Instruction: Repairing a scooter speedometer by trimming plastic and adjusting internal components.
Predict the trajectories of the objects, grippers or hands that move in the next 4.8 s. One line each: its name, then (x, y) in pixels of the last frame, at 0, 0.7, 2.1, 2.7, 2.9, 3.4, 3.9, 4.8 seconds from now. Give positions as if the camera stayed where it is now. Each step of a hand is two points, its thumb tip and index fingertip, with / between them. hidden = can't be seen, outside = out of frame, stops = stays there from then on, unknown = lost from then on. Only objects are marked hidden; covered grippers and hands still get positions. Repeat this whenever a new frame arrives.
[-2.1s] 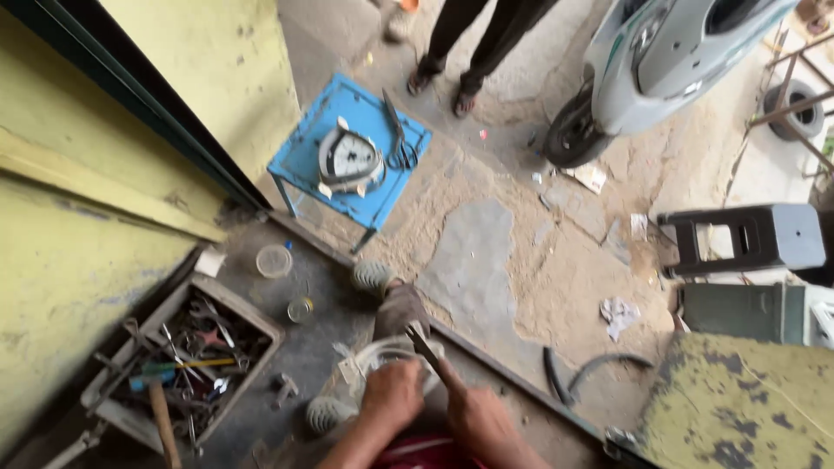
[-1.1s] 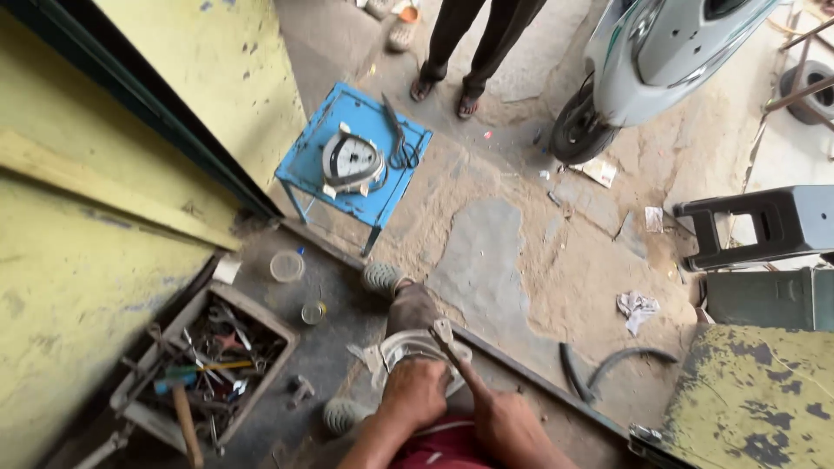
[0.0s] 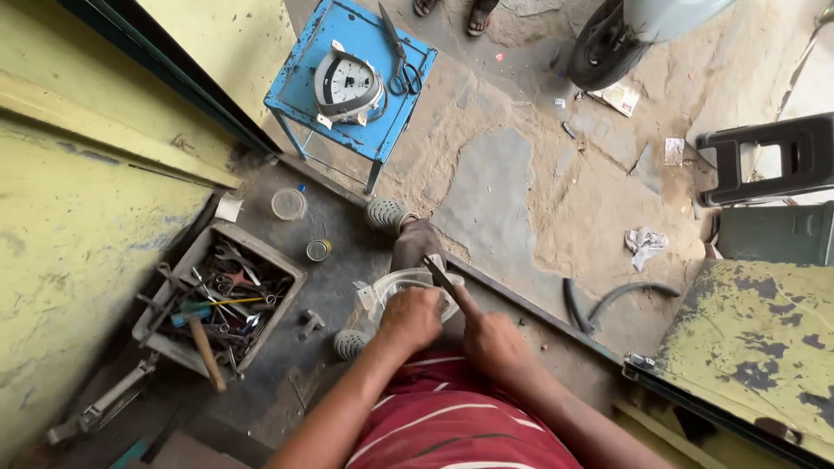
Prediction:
clear plastic speedometer cover: (410, 296) (420, 301) (408, 294) (410, 293) (420, 289) (417, 293) (413, 300) (436, 294)
flat metal file: (443, 280) (456, 294) (445, 289) (449, 290) (458, 297) (451, 296) (450, 300) (475, 326)
left hand: (440, 306)/(437, 312) (444, 315)/(442, 318) (439, 321)/(437, 320) (441, 322)/(440, 316) (444, 316)/(439, 321) (446, 309)/(446, 306) (443, 315)/(434, 320) (457, 330)/(455, 325)
right hand: (477, 343)/(468, 301) (481, 338)/(467, 290) (475, 335)/(463, 289) (465, 325)/(465, 299) (479, 331)/(469, 289) (476, 333)/(465, 306) (481, 338)/(469, 309) (502, 367)/(498, 357)

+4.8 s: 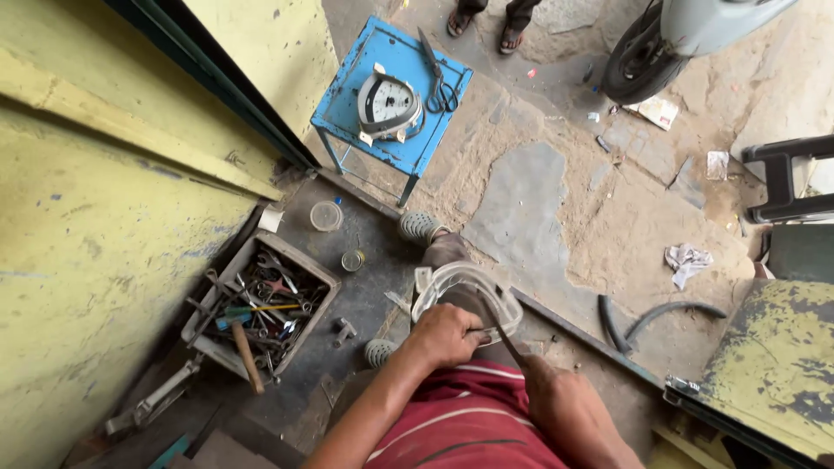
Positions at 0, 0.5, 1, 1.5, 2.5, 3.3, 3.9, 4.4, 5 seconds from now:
flat metal file: (503, 334) (496, 312) (498, 309) (496, 311) (498, 243) (470, 306) (475, 307) (475, 310) (473, 300)
left hand: (485, 337)/(483, 332) (485, 322)/(486, 319) (494, 324)/(489, 324) (489, 322)/(483, 324) (472, 319)/(477, 317) (467, 310)/(467, 319) (467, 315)/(460, 325) (467, 311)/(463, 324) (470, 313)/(467, 317)
right hand: (531, 376)/(527, 366) (521, 350)/(518, 343) (522, 353)/(523, 346) (520, 352)/(521, 350) (511, 282)/(504, 293) (497, 357)/(496, 318) (502, 358)/(497, 326) (503, 352)/(499, 335) (499, 339)/(497, 327)

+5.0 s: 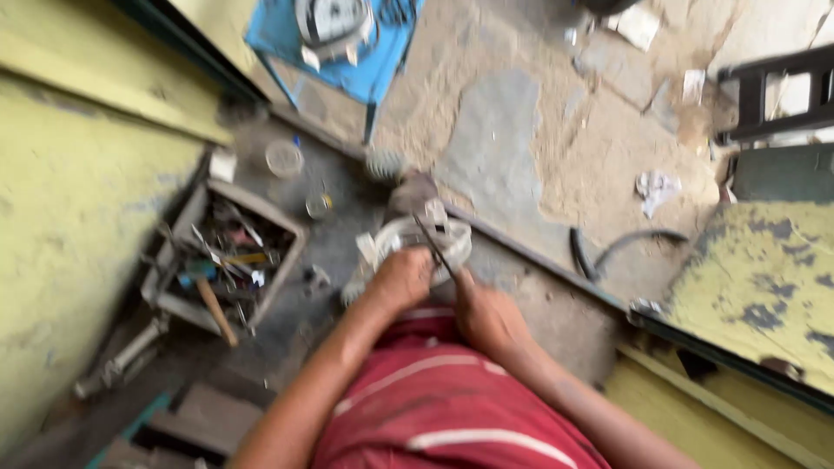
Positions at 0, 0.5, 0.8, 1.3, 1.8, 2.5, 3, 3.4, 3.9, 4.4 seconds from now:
left hand: (434, 263)/(431, 267) (438, 267)/(435, 269) (437, 275)/(436, 279) (428, 279)/(430, 277) (436, 280)/(430, 283) (427, 285)/(429, 282) (427, 279)/(425, 278) (434, 280)/(433, 277) (434, 279)/(430, 274) (435, 268)/(431, 266)
right hand: (464, 288)/(461, 276) (465, 294)/(464, 286) (459, 287)/(462, 287) (457, 297)/(463, 293) (466, 299)/(472, 301) (459, 295)/(463, 287) (464, 291)/(467, 285) (458, 284)/(460, 285) (469, 289)/(473, 285) (465, 281)/(470, 283)

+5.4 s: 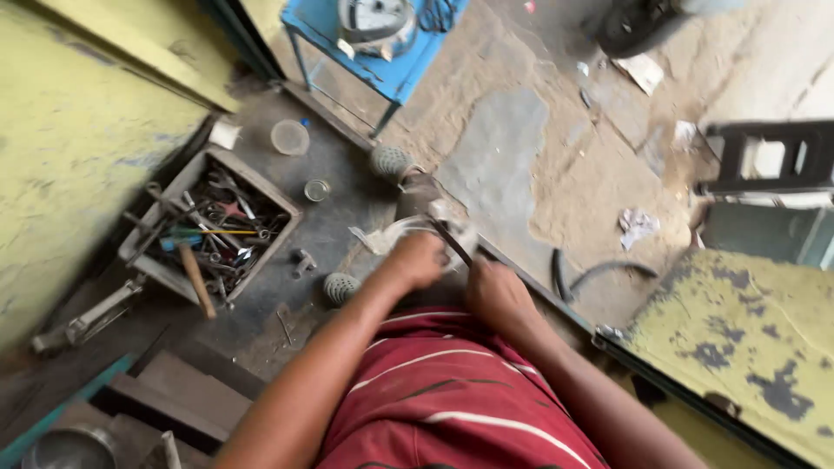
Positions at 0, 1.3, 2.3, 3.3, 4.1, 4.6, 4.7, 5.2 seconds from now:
clear plastic speedometer cover: (426, 242) (400, 234) (380, 266) (271, 328) (285, 313) (299, 309) (285, 308) (266, 290)
flat metal file: (452, 242) (531, 241) (472, 247) (312, 223) (227, 210) hidden hidden hidden
long yellow screwdriver with green handle: (222, 232) (222, 232) (222, 232) (222, 232) (222, 232) (200, 217) (181, 215) (310, 254)
left hand: (446, 261)/(443, 259) (423, 350)/(431, 315) (404, 348)/(396, 307) (288, 330)/(279, 316) (287, 317)/(291, 309) (298, 316)/(305, 309) (285, 314)/(290, 308) (230, 290)/(259, 273)
right hand: (476, 299)/(481, 298) (500, 311)/(482, 254) (451, 323)/(429, 264) (330, 220)/(333, 223) (246, 205)/(242, 204) (201, 219)/(207, 217) (189, 220)/(196, 221) (322, 247)/(315, 244)

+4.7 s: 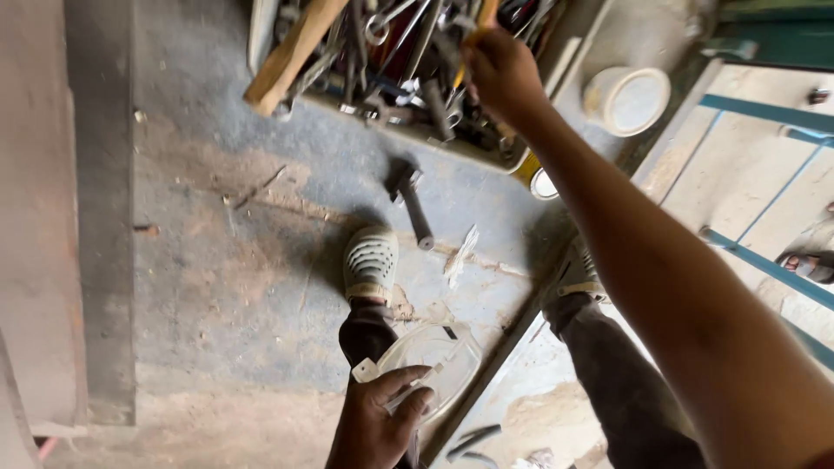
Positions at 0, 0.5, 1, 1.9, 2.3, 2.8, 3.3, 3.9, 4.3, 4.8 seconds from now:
clear plastic speedometer cover: (425, 369) outside outside outside outside outside outside outside hidden hidden
long yellow screwdriver with green handle: (477, 33) (575, 437) outside outside outside outside outside outside outside outside
left hand: (428, 392)/(427, 375) outside/(546, 416) outside unknown
right hand: (466, 50)/(462, 57) outside/(609, 457) outside outside outside outside outside outside outside outside

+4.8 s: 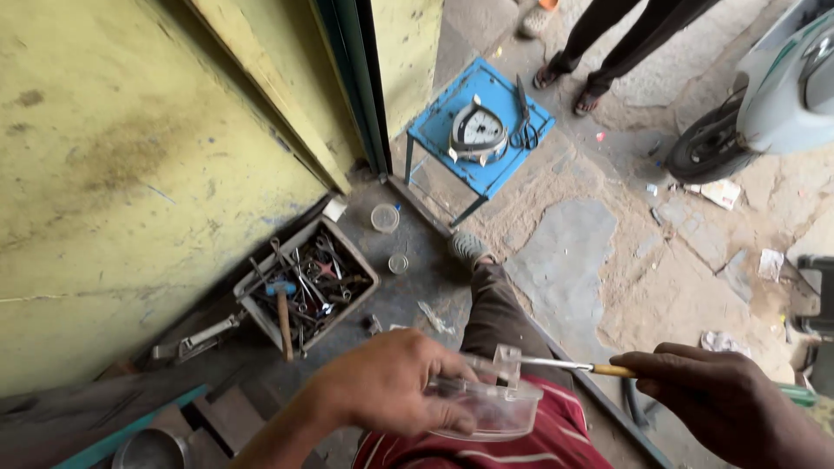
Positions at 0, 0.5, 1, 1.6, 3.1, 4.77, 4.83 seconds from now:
clear plastic speedometer cover: (480, 401) (438, 333) (428, 333) (428, 327) (398, 361) (513, 244) hidden
long yellow screwdriver with green handle: (645, 374) (631, 386) (593, 363) (576, 343) (609, 359) (566, 158) (558, 158)
left hand: (468, 434)/(479, 394) (452, 415)/(447, 409) (446, 415)/(432, 424) (452, 410)/(435, 416) (408, 366)/(407, 357) (522, 252)/(518, 255) (521, 252)/(514, 252)
right hand: (647, 389)/(626, 360) (657, 404)/(607, 374) (634, 386)/(572, 356) (636, 353)/(575, 337) (605, 360)/(598, 355) (554, 157)/(555, 161) (546, 158)/(546, 161)

